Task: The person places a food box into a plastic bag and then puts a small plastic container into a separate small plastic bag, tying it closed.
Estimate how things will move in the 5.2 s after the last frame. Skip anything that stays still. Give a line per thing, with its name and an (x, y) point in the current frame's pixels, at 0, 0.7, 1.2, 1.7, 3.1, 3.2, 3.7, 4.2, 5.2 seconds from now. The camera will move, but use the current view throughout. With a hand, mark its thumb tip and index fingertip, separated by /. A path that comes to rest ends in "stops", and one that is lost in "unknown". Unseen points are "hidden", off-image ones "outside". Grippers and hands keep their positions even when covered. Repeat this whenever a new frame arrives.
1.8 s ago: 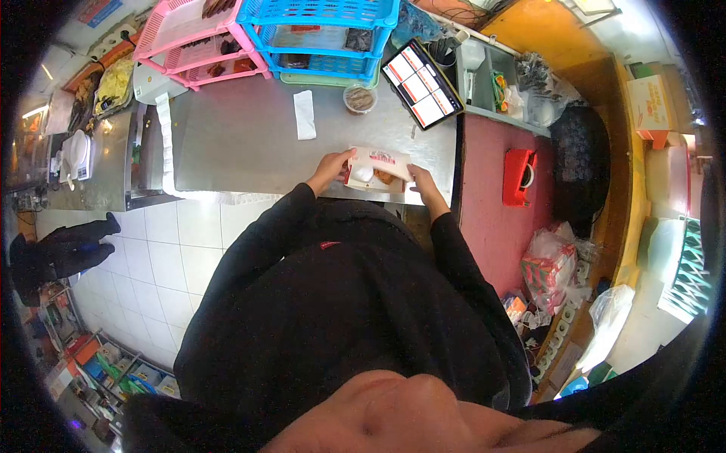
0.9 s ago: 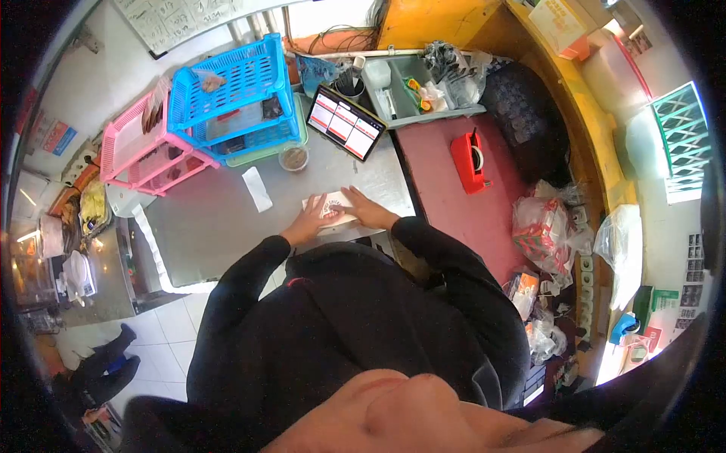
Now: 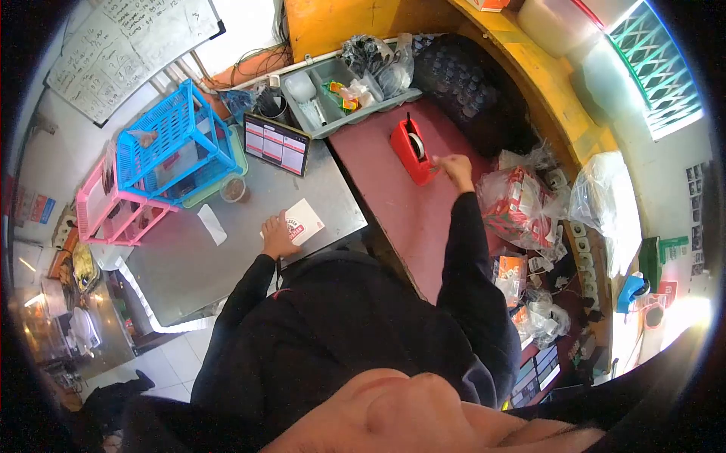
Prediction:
red and white food box: (301, 222) (306, 168) (281, 223) stops
white paper receipt: (212, 224) (212, 224) (212, 224) (212, 224) (249, 262) (256, 252) (267, 236) (264, 237) (285, 224)
left hand: (297, 245)/(282, 210) (313, 196)/(278, 167) (266, 232)/(276, 222) (246, 214)/(232, 212) (256, 276)/(252, 273) (248, 249)/(243, 248) (281, 242)/(259, 229) (288, 245)/(252, 231) (264, 208)/(255, 195)
right hand: (435, 160)/(440, 165) (319, 195)/(331, 201) (281, 216)/(298, 219) (402, 145)/(406, 141) (388, 212)/(395, 215) (382, 208)/(390, 210) (290, 212)/(297, 209) (271, 246)/(266, 223) (635, 210)/(638, 201)

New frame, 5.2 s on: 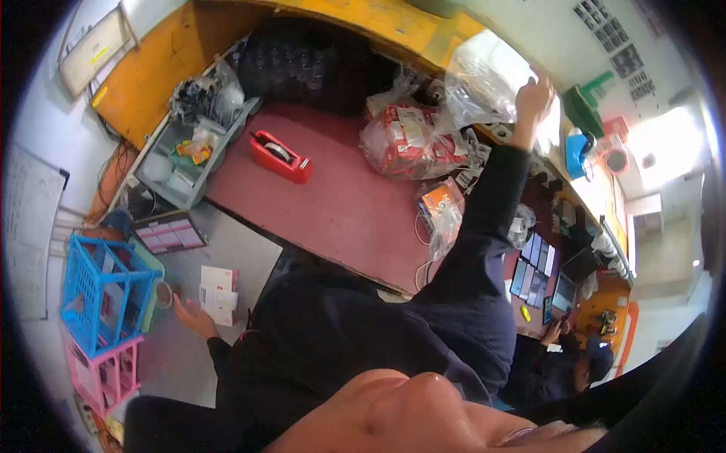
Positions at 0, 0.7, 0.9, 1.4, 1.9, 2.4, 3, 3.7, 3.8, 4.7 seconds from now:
large clear plastic bag: hidden (507, 76) (516, 63) (271, 229) (314, 222) (306, 218) (253, 242) (251, 245) (248, 239) (249, 255)
left hand: (189, 299)/(176, 293) (206, 282)/(199, 279) (198, 262)/(192, 256) (212, 266)/(236, 214) (269, 250)/(276, 250) (252, 260)/(256, 260) (209, 266)/(219, 261) (237, 243)/(240, 237) (232, 246)/(229, 241) (232, 241)/(234, 236)
right hand: (532, 79)/(530, 67) (540, 75)/(540, 78) (547, 28)/(544, 25) (305, 173)/(296, 167) (360, 170)/(357, 150) (356, 140)/(349, 131) (331, 139)/(334, 138) (266, 254)/(270, 239) (268, 251)/(272, 238) (264, 261)/(265, 250)

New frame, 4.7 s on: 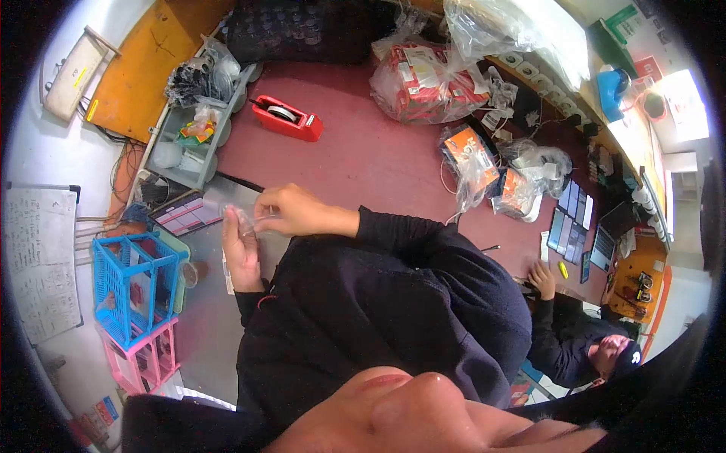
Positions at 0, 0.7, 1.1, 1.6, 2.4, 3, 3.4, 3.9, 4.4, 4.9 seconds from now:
red and white food box: (229, 274) (229, 274) (229, 274) (229, 274) (229, 274) (236, 272) (161, 295) (230, 288) (238, 268) (238, 268)
large clear plastic bag: (250, 226) (240, 204) (243, 203) (203, 221) (209, 266) (230, 326) (225, 309) (230, 294) (222, 291) (189, 311)
left hand: (233, 214)/(236, 209) (206, 216)/(199, 214) (220, 182)/(219, 193) (195, 222)/(194, 214) (225, 304)/(208, 294) (258, 354)/(230, 350) (244, 333)/(212, 326) (253, 324)/(217, 311) (248, 319)/(205, 304) (199, 342)/(177, 322)
right hand: (262, 231)/(264, 219) (291, 189)/(290, 184) (252, 230)/(242, 214) (209, 215)/(187, 204) (223, 225)/(201, 206) (247, 276)/(218, 292) (172, 325)/(130, 277) (235, 303)/(206, 309) (233, 272)/(215, 245) (185, 270)/(186, 272)

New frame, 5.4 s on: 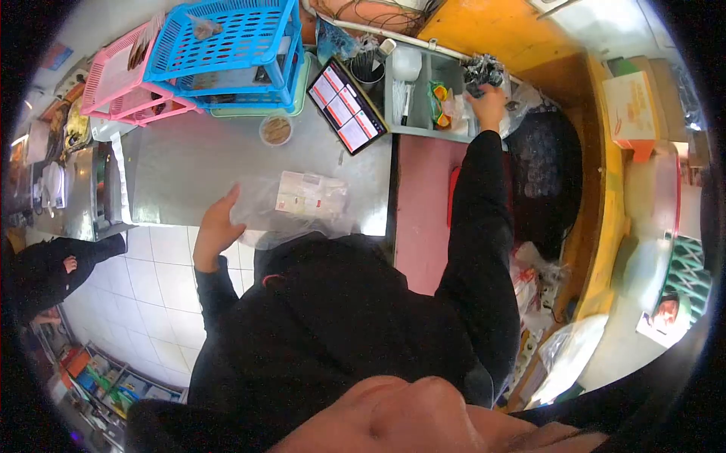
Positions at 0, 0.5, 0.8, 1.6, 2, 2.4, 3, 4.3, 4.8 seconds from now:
large clear plastic bag: (293, 204) (299, 204) (297, 207) (272, 216) (281, 214) (280, 215) (283, 212) (251, 203) (288, 205)
wrapped plastic cutlery: hidden (464, 106) (469, 86) (265, 205) hidden hidden hidden hidden hidden
wrapped drinking straw: hidden hidden hidden hidden hidden (351, 37) (373, 40) hidden hidden
left hand: (241, 224)/(240, 184) (260, 236)/(249, 195) (259, 235)/(249, 192) (234, 242)/(235, 194) (242, 235)/(240, 189) (246, 241)/(237, 196) (250, 232)/(241, 185) (245, 238)/(237, 165) (193, 167)/(201, 159)
right hand: (475, 93)/(483, 87) (469, 109)/(470, 102) (487, 90)/(487, 89) (253, 208)/(250, 188) (285, 150)/(279, 148) (356, 45)/(357, 40) (397, 12)/(395, 14) (325, 238)/(315, 230) (346, 190)/(348, 187)

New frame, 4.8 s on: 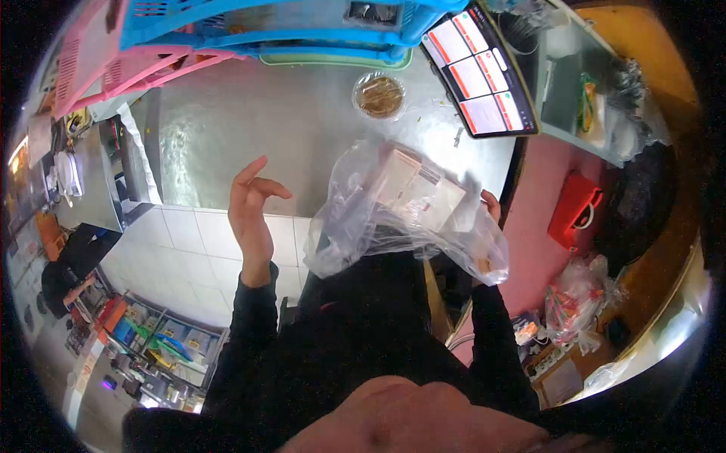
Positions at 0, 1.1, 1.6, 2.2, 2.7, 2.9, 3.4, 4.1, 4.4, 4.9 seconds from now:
large clear plastic bag: (397, 213) (394, 219) (405, 218) (410, 211) (408, 214) (398, 213) (378, 190) stops
small clear plastic bag: hidden hidden hidden hidden hidden hidden hidden hidden (611, 129) (668, 239)
left hand: (252, 188)/(262, 160) (309, 176)/(309, 167) (298, 218)/(309, 223) (362, 234)/(286, 187) (386, 247)/(322, 226) (388, 247)/(299, 190) (293, 209)/(271, 152) (253, 297)/(196, 262) (273, 312)/(186, 286) (411, 334)/(359, 272)
right hand: (480, 207)/(476, 194) (438, 204)/(443, 192) (442, 192)/(448, 181) (449, 204)/(456, 192) (452, 256)/(459, 243) (444, 248)/(450, 235) (534, 182)/(534, 184) (609, 124)/(610, 128) (612, 125)/(620, 132) (684, 237)/(673, 225)

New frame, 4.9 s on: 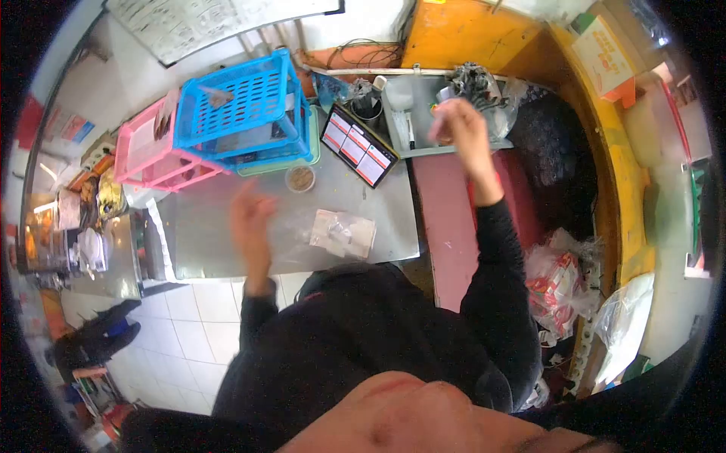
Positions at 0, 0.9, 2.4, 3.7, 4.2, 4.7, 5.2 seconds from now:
small clear plastic bag: (441, 122) (386, 192) (301, 201) (316, 209) (318, 191) (281, 177) (275, 155)
left hand: (264, 202)/(246, 181) (319, 224)/(327, 194) (307, 212)/(311, 207) (311, 212)/(301, 215) (308, 193)/(321, 205) (288, 178)/(298, 197) (273, 168)/(283, 182)
right hand: (449, 108)/(437, 113) (406, 155)/(390, 153) (319, 223)/(323, 215) (324, 206)/(334, 194) (333, 192)/(335, 198) (286, 206)/(296, 210) (270, 178)/(279, 188)

